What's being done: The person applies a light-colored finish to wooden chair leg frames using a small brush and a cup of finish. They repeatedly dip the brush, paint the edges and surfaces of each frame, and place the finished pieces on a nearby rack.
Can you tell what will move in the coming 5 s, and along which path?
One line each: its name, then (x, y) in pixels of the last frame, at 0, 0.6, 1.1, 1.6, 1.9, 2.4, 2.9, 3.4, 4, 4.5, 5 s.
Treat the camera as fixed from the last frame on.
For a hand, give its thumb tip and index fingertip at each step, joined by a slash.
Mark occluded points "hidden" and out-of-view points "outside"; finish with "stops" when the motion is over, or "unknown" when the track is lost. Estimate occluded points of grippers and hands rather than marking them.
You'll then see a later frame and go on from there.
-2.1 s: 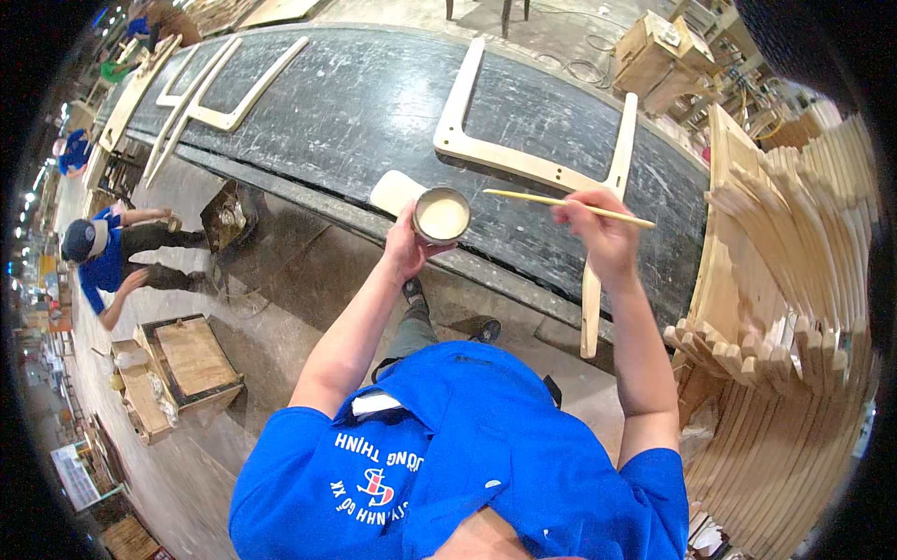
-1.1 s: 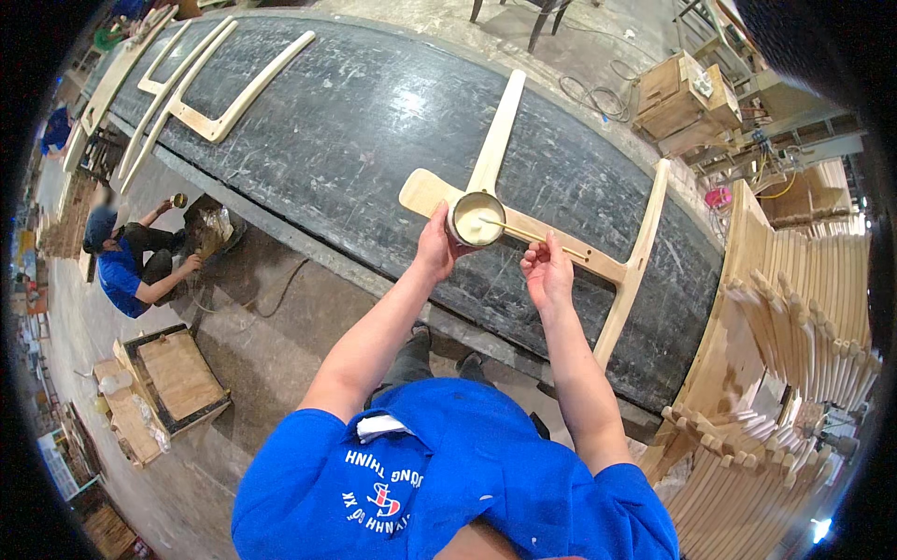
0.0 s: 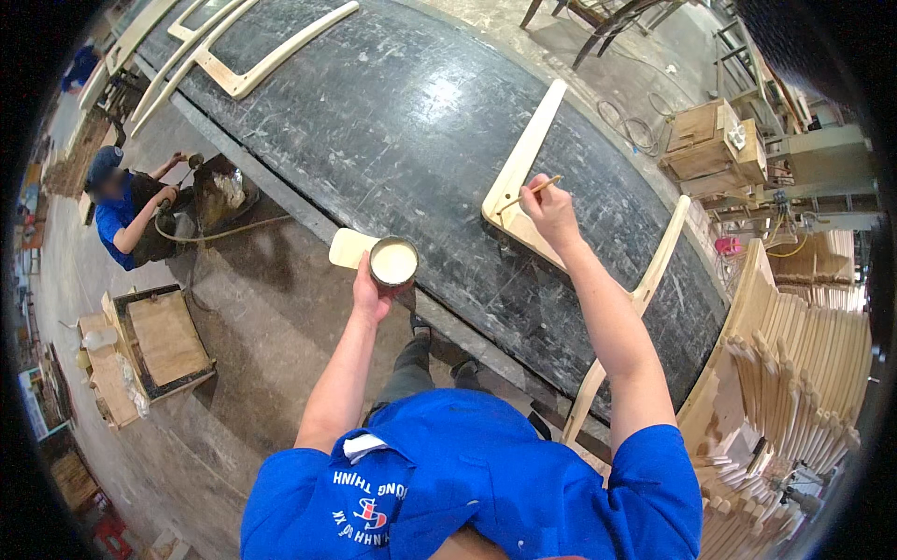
metal cup with flat wooden paddle: (394, 263) (386, 266) (435, 242) (547, 264) (567, 272) (557, 271) (501, 288) (508, 294) (551, 290) (618, 303) (642, 296)
thin wooden brush stick: (528, 193) (522, 182) (553, 197) (622, 283) (638, 312) (660, 296) (623, 282) (625, 273) (658, 297) (673, 330) (672, 323)
left hand: (364, 252)/(390, 245) (358, 255)/(383, 247) (403, 231)/(428, 224) (522, 246)/(543, 246) (544, 255)/(564, 256) (537, 257)/(556, 257) (481, 274)/(502, 270) (488, 282)/(509, 278) (530, 279)/(548, 273) (603, 290)/(618, 290) (628, 283)/(643, 284)
right hand: (522, 189)/(531, 191) (518, 176)/(528, 181) (551, 200)/(549, 198) (634, 277)/(627, 280) (647, 310)/(644, 307) (665, 289)/(659, 294) (619, 277)/(623, 279) (620, 271)/(624, 272) (659, 297)/(656, 295) (684, 330)/(680, 329) (682, 324)/(676, 327)

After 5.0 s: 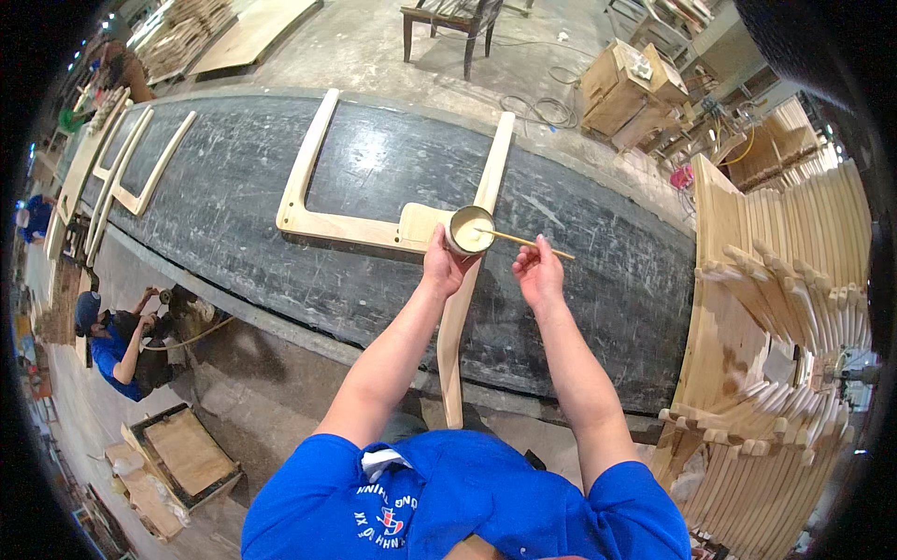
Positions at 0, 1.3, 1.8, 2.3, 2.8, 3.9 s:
metal cup with flat wooden paddle: (471, 231) (370, 290) (362, 309) (372, 314) (482, 284) (656, 401)
thin wooden brush stick: (526, 242) (487, 207) (517, 216) (523, 242) (570, 261) hidden
left hand: (438, 224)/(467, 218) (345, 285)/(369, 275) (339, 304)/(360, 292) (350, 308)/(372, 298) (453, 270)/(477, 268) (660, 392)/(666, 388)
right hand: (541, 237)/(534, 244) (478, 212)/(485, 212) (514, 215)/(514, 214) (531, 235)/(528, 242) (571, 254)/(572, 263) unknown

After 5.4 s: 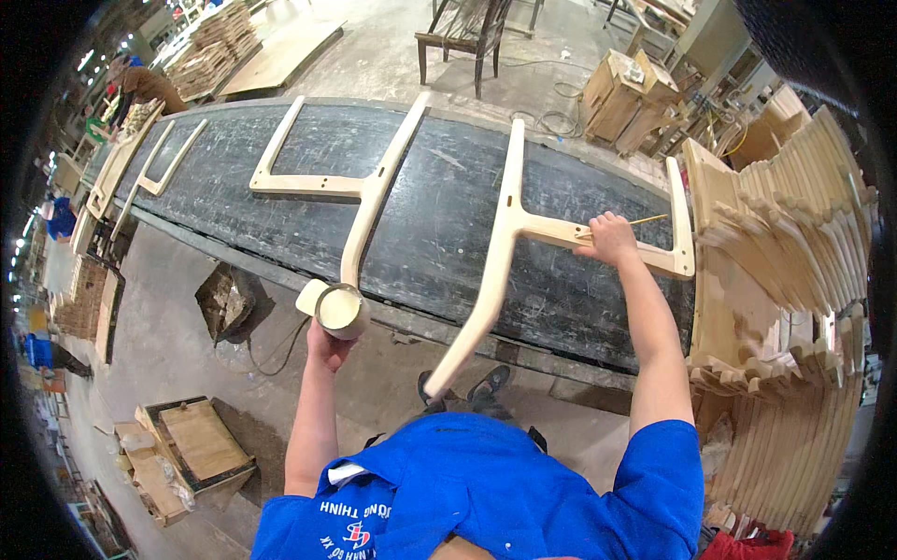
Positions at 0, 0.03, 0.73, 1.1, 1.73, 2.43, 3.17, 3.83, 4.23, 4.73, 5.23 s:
metal cup with flat wooden paddle: (339, 309) (347, 307) (520, 253) (520, 251) (504, 224) (425, 269) (444, 267) (461, 269) (492, 250) (529, 243) (528, 243)
thin wooden brush stick: (624, 225) (624, 228) (597, 237) (581, 236) (561, 211) (519, 196) (519, 197) (541, 213) (556, 210) (583, 232) (588, 227)
h-shaped wooden chair frame: (561, 232) (563, 236) (544, 241) stops
left hand: (327, 302)/(345, 294) (332, 299)/(350, 291) (494, 241)/(514, 243) (492, 239)/(511, 240) (475, 215)/(495, 214) (401, 264)/(421, 255) (420, 261)/(439, 255) (437, 261)/(457, 257) (466, 244)/(484, 241) (505, 235)/(521, 234) (504, 237)/(520, 235)
right hand: (579, 250)/(598, 232) (584, 250)/(600, 233) (592, 234)/(593, 236) (592, 225)/(589, 230) (574, 204)/(572, 211) (514, 194)/(519, 193) (518, 198)/(518, 195) (546, 205)/(544, 210) (559, 200)/(559, 208) (595, 228)/(592, 230) (597, 219)/(596, 227)

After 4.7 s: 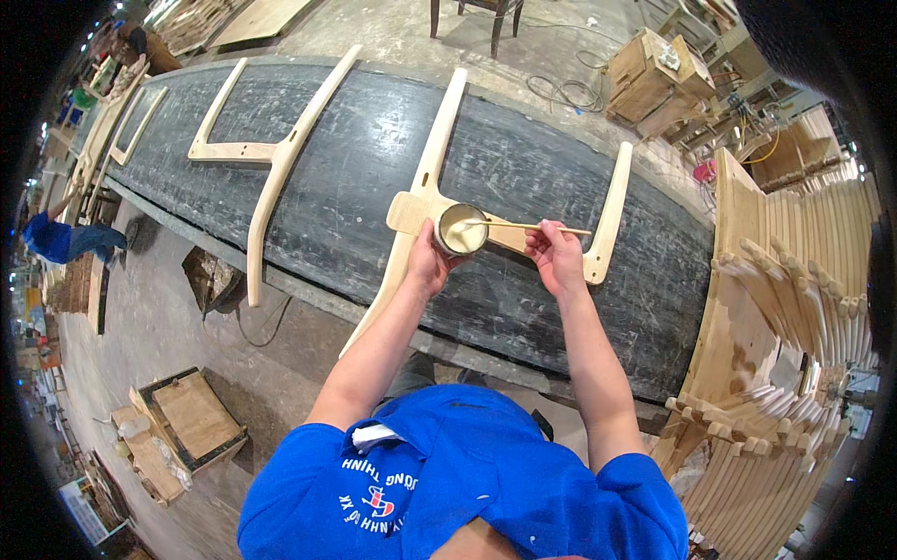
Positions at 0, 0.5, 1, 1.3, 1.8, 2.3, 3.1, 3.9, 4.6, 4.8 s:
metal cup with flat wooden paddle: (461, 230) (464, 228) (392, 258) (389, 258) (388, 262) (437, 244) (560, 254) (484, 282) (478, 289) (474, 291)
thin wooden brush stick: (530, 227) (540, 219) (505, 207) (498, 198) (484, 196) (522, 205) (623, 273) (610, 252) (613, 236) (609, 235)
left hand: (428, 219)/(454, 217) (431, 219)/(457, 215) (364, 252)/(389, 243) (360, 252)/(387, 243) (360, 255)/(386, 247) (405, 238)/(426, 231) (534, 242)/(555, 240) (463, 276)/(483, 267) (459, 283)/(477, 273) (455, 285)/(474, 274)
right hand: (547, 222)/(543, 225) (554, 210)/(551, 219) (498, 201)/(508, 206) (490, 195)/(501, 197) (479, 196)/(486, 195) (515, 209)/(516, 207) (634, 271)/(631, 271) (607, 249)/(612, 251) (609, 235)/(615, 236) (604, 233)/(610, 234)

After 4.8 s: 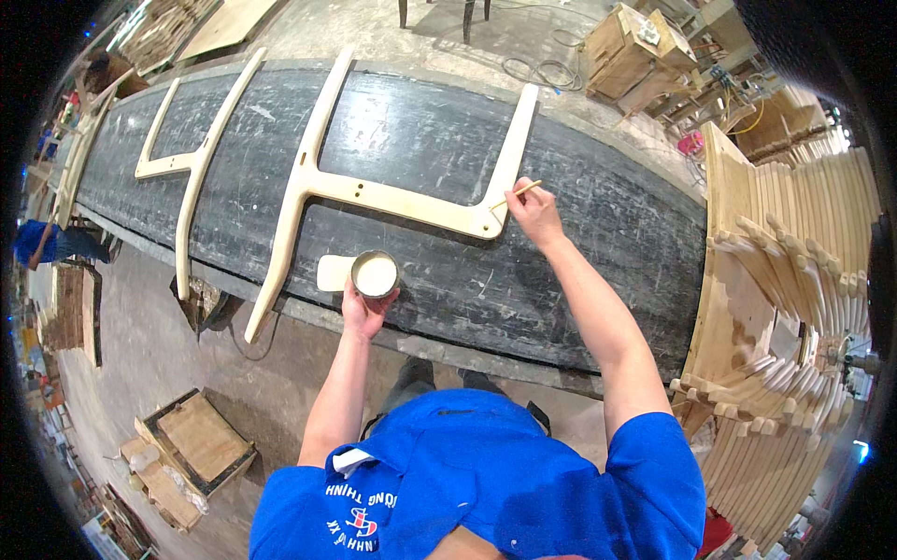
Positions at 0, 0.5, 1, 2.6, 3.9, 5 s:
metal cup with flat wooden paddle: (374, 276) (372, 273) (396, 262) (420, 345) (508, 349) (559, 291)
thin wooden brush stick: (516, 195) (510, 205) (658, 203) (813, 413) (736, 421) (626, 298)
left hand: (352, 272)/(373, 259) (350, 269)/(371, 256) (376, 252)/(399, 243) (394, 341)/(422, 327) (493, 339)/(513, 330) (533, 283)/(550, 275)
right hand: (508, 193)/(517, 194) (507, 205)/(507, 204) (681, 190)/(667, 195) (836, 431)/(847, 397) (741, 412)/(733, 412) (631, 291)/(628, 289)

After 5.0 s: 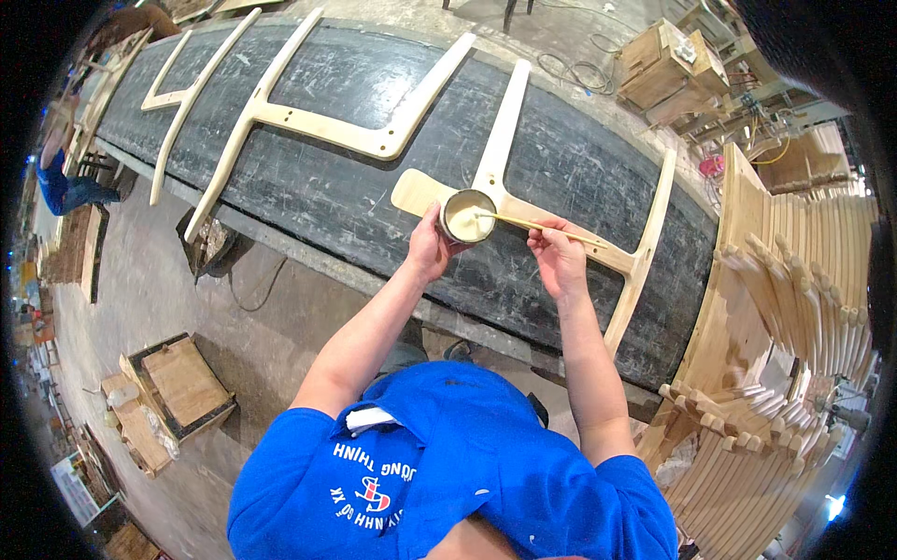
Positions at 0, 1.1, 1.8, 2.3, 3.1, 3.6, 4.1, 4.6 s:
metal cup with flat wooden paddle: (468, 217) (387, 243) (392, 249) (479, 221) (579, 240) (486, 248) (484, 261) (497, 264)
thin wooden brush stick: (544, 230) (513, 177) (504, 170) (558, 201) (632, 257) (623, 247) (622, 238) (622, 252)
left hand: (435, 202)/(462, 200) (361, 239)/(384, 230) (369, 243)/(391, 234) (448, 210)/(470, 206) (554, 226)/(572, 225) (469, 242)/(488, 235) (464, 254)/(485, 245) (476, 258)/(495, 249)
right hand: (551, 221)/(548, 220) (504, 176)/(512, 179) (500, 171)/(503, 171) (550, 202)/(551, 204) (642, 252)/(636, 256) (617, 243)/(622, 248) (615, 237)/(621, 240) (615, 250)/(615, 247)

